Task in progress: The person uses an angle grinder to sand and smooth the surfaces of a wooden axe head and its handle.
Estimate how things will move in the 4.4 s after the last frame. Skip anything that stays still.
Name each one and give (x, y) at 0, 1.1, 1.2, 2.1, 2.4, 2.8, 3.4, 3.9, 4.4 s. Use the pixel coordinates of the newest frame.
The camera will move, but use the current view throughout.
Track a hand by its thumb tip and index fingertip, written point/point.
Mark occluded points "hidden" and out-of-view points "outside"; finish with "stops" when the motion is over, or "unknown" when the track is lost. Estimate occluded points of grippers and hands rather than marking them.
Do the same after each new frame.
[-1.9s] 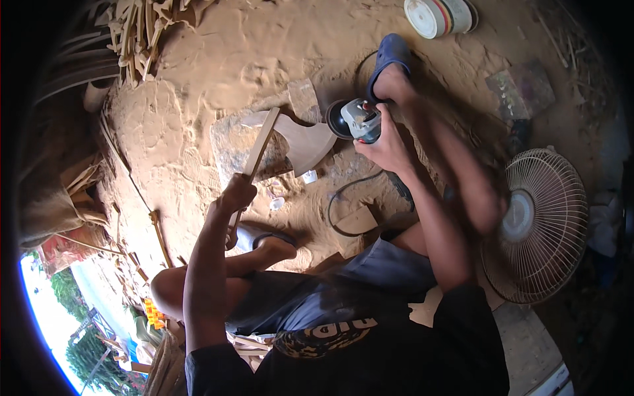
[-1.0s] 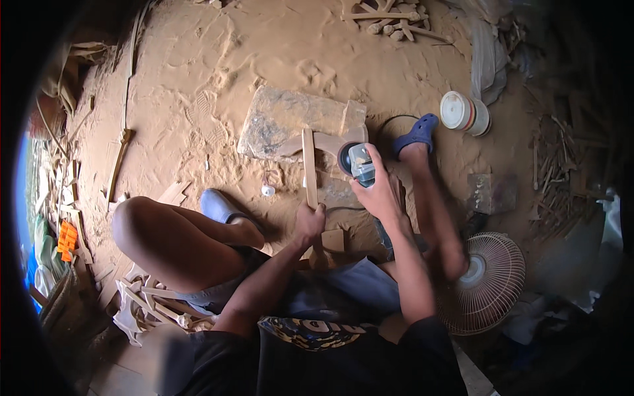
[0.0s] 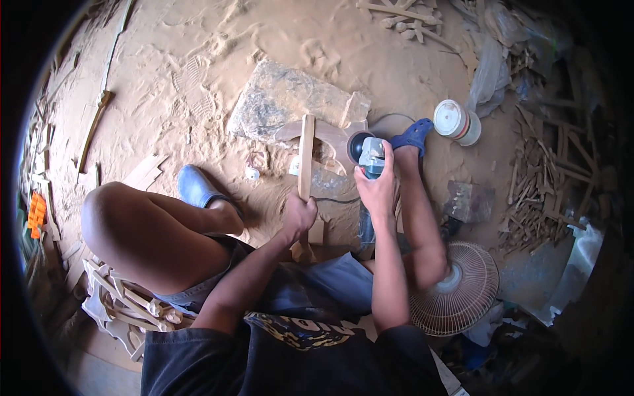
angle grinder: (371, 168) (370, 157) (378, 159) (350, 155) (370, 149) (342, 154) (344, 152) (338, 143) (339, 143)
right hand: (358, 168)/(383, 139) (362, 156)/(384, 129) (366, 159)/(389, 132) (344, 159)/(362, 124) (361, 154)/(382, 120) (334, 162)/(353, 124) (336, 159)/(354, 122) (329, 151)/(348, 113) (330, 148)/(350, 113)

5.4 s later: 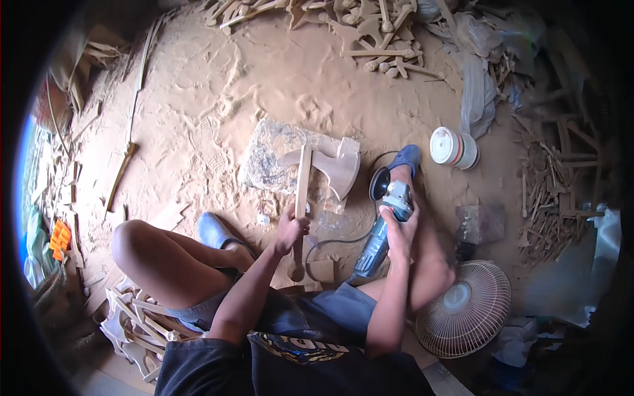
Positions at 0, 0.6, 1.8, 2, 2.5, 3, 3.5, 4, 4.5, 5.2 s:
wooden axe: (303, 186) (264, 164) (275, 172) stops
angle grinder: (388, 218) (380, 216) (359, 212) (350, 211) (348, 209) (349, 209) (346, 207) (334, 200) (335, 201) (336, 208)
left hand: (306, 219)/(306, 212) (259, 185)/(258, 181) (271, 185)/(264, 180) stops
right hand: (381, 206)/(406, 195) (382, 204)/(380, 196) (345, 209)/(373, 193) (337, 210)/(364, 192) (333, 207)/(360, 190) (336, 207)/(364, 189) (331, 202)/(362, 187) (318, 197)/(347, 178) (320, 198)/(350, 181) (322, 209)/(353, 192)

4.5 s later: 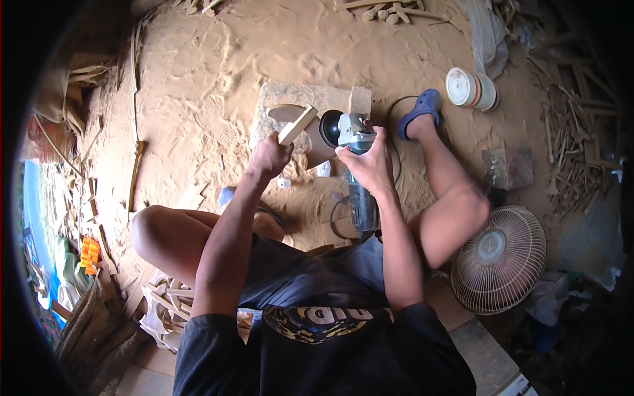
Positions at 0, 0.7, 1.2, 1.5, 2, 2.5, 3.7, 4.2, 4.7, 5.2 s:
wooden axe: (294, 130) (293, 130) (293, 129) (294, 128) (294, 128) (292, 127) (277, 161) stops
angle grinder: (358, 151) (360, 159) (354, 158) (359, 160) (354, 155) (360, 153) (349, 169) (345, 173) (341, 170) (354, 178)
left hand: (291, 145)/(281, 141) (290, 145)/(281, 142) (291, 144)/(281, 141) (290, 144)/(281, 141) (292, 145)/(282, 142) (290, 143)/(280, 140) (295, 181)/(291, 185) stops
right hand: (341, 149)/(370, 129) (345, 162)/(375, 141) (337, 156)/(365, 138) (345, 163)/(376, 140) (338, 152)/(366, 135) (353, 163)/(381, 137) (343, 179)/(366, 142) (339, 183)/(359, 147) (333, 182)/(352, 143) (345, 189)/(364, 153)

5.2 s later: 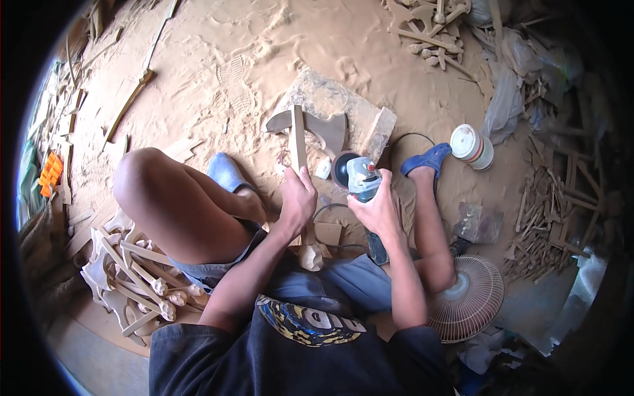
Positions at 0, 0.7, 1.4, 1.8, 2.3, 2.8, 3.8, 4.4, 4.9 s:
angle grinder: (365, 190) (363, 193) (359, 193) (394, 182) (344, 150) (341, 150) (344, 152) (346, 159) (355, 177)
left hand: (305, 169)/(301, 178) (304, 169)/(301, 178) (304, 167)/(300, 175) (311, 167)/(311, 172) (314, 186)/(311, 187) (309, 187)/(304, 180) stops
right hand: (353, 198)/(380, 171) (352, 200)/(377, 174) (350, 200)/(376, 175) (376, 184)/(412, 162) (334, 160)/(365, 132) (332, 158)/(362, 132) (332, 159)/(366, 131) (335, 166)/(366, 141) (344, 181)/(375, 160)

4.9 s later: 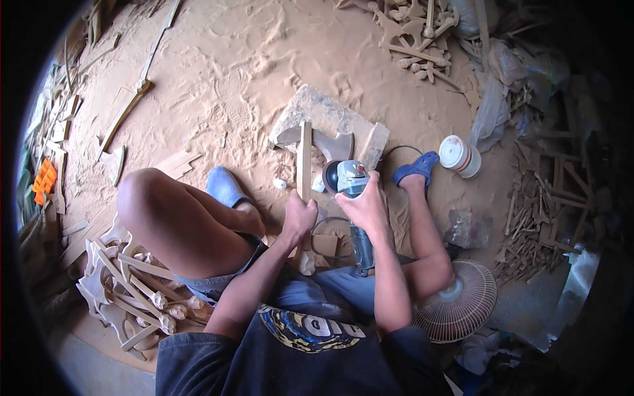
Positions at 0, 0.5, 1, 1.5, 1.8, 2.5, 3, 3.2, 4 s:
wooden axe: (304, 164) (305, 164) (304, 164) (297, 166) (297, 168) (299, 168) (298, 167) (297, 168) (294, 150)
angle grinder: (354, 190) (348, 169) (346, 175) (368, 178) (338, 153) (331, 148) (330, 146) (337, 151) (422, 190)
left hand: (309, 199)/(303, 195) (311, 201)/(305, 197) (311, 201)/(303, 198) (305, 202)/(301, 208) (303, 202)/(298, 210) (307, 203)/(298, 208) (306, 202)/(296, 205) (305, 201)/(296, 207) (273, 165)/(304, 197)
right hand: (343, 194)/(372, 174) (336, 175)/(366, 153) (335, 181)/(366, 160) (355, 183)/(386, 165) (327, 159)/(359, 135) (322, 154)/(352, 128) (320, 151)/(351, 129) (329, 159)/(358, 135) (419, 178)/(440, 176)

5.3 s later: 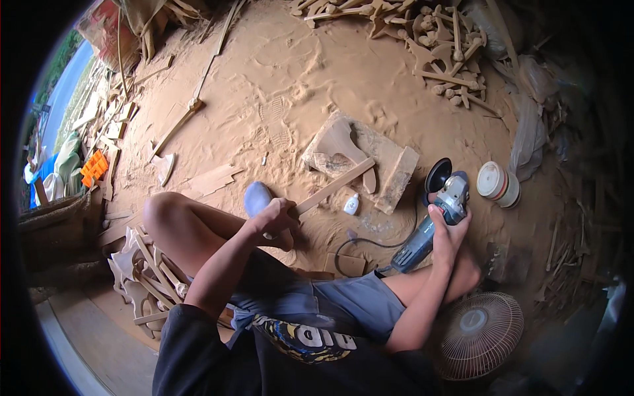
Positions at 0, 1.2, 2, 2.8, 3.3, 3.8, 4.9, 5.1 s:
wooden axe: (335, 185) (357, 159) (331, 168) (369, 175) (373, 153) (366, 119) (392, 192) (392, 192)
angle grinder: (441, 216) (346, 195) (362, 195) (431, 231) (438, 249) (440, 246) (451, 257) (441, 247)
left hand: (298, 233)/(309, 224) (295, 177)/(295, 176) (295, 176)/(295, 178) (319, 201)/(323, 186) (342, 189)/(334, 193) (340, 200)/(338, 195) (365, 161)/(350, 144) (355, 189)/(339, 192)
right hand: (438, 208)/(462, 203) (334, 207)/(361, 170) (344, 202)/(376, 174) (426, 225)/(446, 217) (454, 243)/(447, 230) (454, 247)/(444, 231) (451, 252)/(454, 229) (453, 245)/(449, 227)

